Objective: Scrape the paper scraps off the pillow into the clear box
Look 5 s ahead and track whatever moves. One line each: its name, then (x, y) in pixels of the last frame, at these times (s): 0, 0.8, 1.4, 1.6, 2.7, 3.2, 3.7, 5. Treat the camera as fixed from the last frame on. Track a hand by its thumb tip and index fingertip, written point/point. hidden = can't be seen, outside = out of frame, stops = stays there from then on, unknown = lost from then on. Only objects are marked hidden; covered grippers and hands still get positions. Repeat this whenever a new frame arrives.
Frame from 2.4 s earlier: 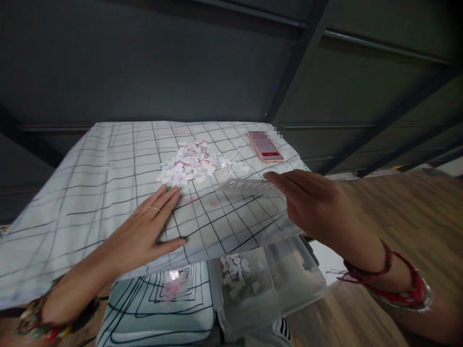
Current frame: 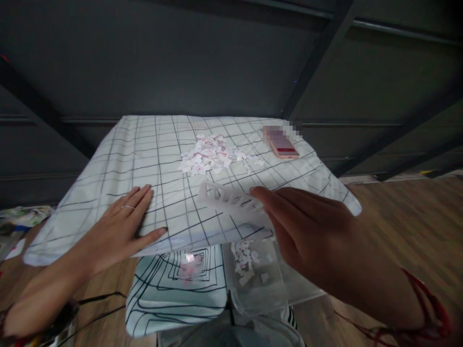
translucent slotted plastic scraper: (233, 203) (280, 165) (275, 175) (272, 180) (231, 168) (239, 178) (260, 184) (263, 184)
left hand: (163, 230)/(150, 192) (226, 206)/(212, 182) (226, 205)/(212, 182) (224, 206)/(213, 183) (202, 203)/(185, 183) (207, 209)/(185, 183) (209, 213)/(187, 183) unknown
right hand: (275, 210)/(251, 202) (318, 163)/(297, 156) (319, 169)/(294, 169) (318, 174)/(292, 174) (269, 164)/(247, 166) (279, 167)/(252, 170) (308, 175)/(281, 176) (315, 176)/(287, 177)

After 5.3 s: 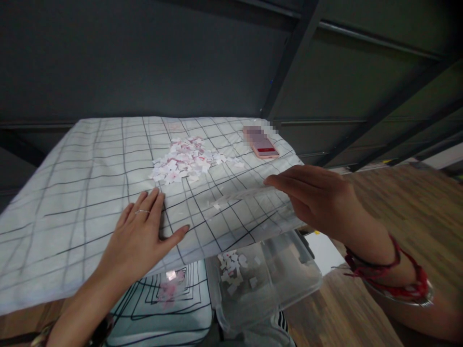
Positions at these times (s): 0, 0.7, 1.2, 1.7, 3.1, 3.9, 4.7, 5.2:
translucent slotted plastic scraper: (242, 195) (236, 206) (232, 240) (261, 185) (262, 184) (257, 194) (261, 203) (270, 222)
left hand: (187, 226)/(161, 194) (186, 225)/(162, 194) (155, 232)/(137, 202) (162, 222)/(145, 195) (196, 209)/(179, 188) stops
right hand: (291, 182)/(266, 184) (290, 198)/(264, 199) (288, 255)/(254, 243) (302, 190)/(277, 181) (303, 177)/(279, 175) (305, 190)/(277, 190) (312, 195)/(284, 195) (321, 208)/(296, 209)

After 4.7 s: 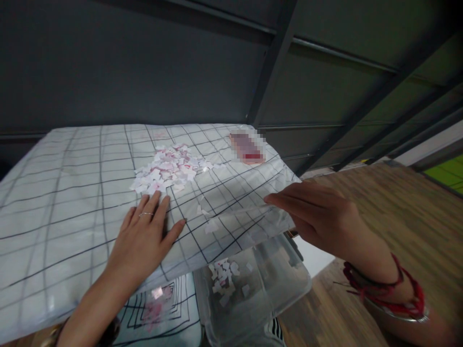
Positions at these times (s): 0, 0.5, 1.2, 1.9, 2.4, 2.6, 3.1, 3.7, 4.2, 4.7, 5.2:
translucent slotted plastic scraper: (245, 212) (253, 231) (264, 233) (239, 200) (238, 219) (244, 217) (246, 215) (246, 213) (247, 221) (248, 220) (270, 227)
right hand: (292, 202)/(265, 203) (299, 214)/(276, 216) (313, 221)/(288, 220) (286, 194)/(259, 195) (289, 205)/(261, 207) (295, 207)/(267, 210) (297, 205)/(269, 206) (298, 205)/(272, 205) (298, 211)/(271, 215) (300, 210)/(275, 212) (321, 220)/(295, 216)

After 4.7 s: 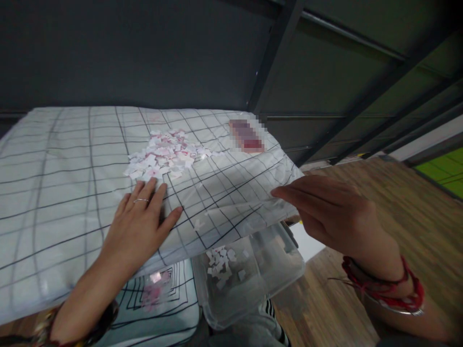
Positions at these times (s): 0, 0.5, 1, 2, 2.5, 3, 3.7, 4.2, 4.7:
translucent slotted plastic scraper: (247, 206) (270, 213) (260, 222) (245, 227) (250, 227) (251, 212) (252, 192) (200, 250) (227, 194)
left hand: (178, 208)/(164, 187) (177, 208)/(163, 188) (177, 207)/(163, 187) (176, 218)/(171, 192) (176, 223)/(170, 196) (178, 222)/(170, 196) (171, 223)/(162, 195) unknown
right hand: (301, 196)/(275, 198) (322, 206)/(297, 202) (311, 212)/(291, 211) (299, 209)/(273, 216) (305, 215)/(281, 219) unknown

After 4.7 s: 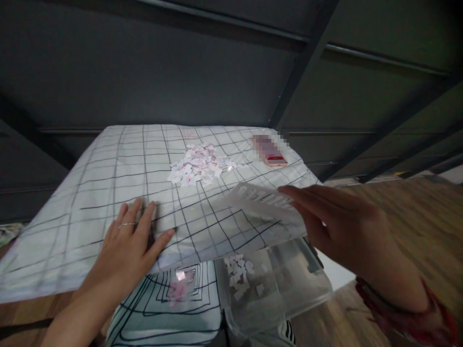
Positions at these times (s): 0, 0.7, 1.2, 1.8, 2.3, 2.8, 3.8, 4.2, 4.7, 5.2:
translucent slotted plastic scraper: (260, 200) (253, 203) (238, 211) (273, 214) (281, 195) (258, 183) (246, 170) (247, 174) stops
left hand: (167, 232)/(155, 204) (186, 227)/(172, 200) unknown
right hand: (304, 204)/(277, 195) (297, 201)/(272, 201) (276, 191)/(256, 198) (310, 192)/(289, 201) (321, 186)/(300, 187) (289, 183)/(272, 181) (280, 171)/(260, 168) (282, 172)/(259, 172) (282, 172)/(260, 173) (285, 175)/(264, 176)

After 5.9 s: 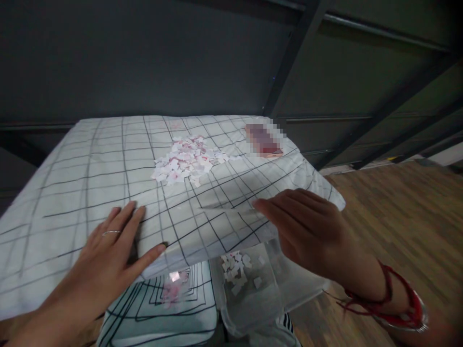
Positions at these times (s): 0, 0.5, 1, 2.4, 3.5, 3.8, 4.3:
translucent slotted plastic scraper: (231, 205) (210, 240) (204, 248) (227, 170) (227, 180) (227, 177) (232, 188)
left hand: (155, 246)/(142, 209) (133, 257)/(125, 215) (140, 240)/(128, 212) (190, 212)/(173, 191) (187, 213)/(173, 193) (187, 213)/(173, 193) (184, 221)/(173, 198)
right hand: (281, 211)/(255, 209) (266, 253)/(236, 242) (270, 256)/(234, 248) (265, 161)/(243, 163) (268, 169)/(247, 174) (268, 166)/(247, 170) (276, 174)/(256, 182)

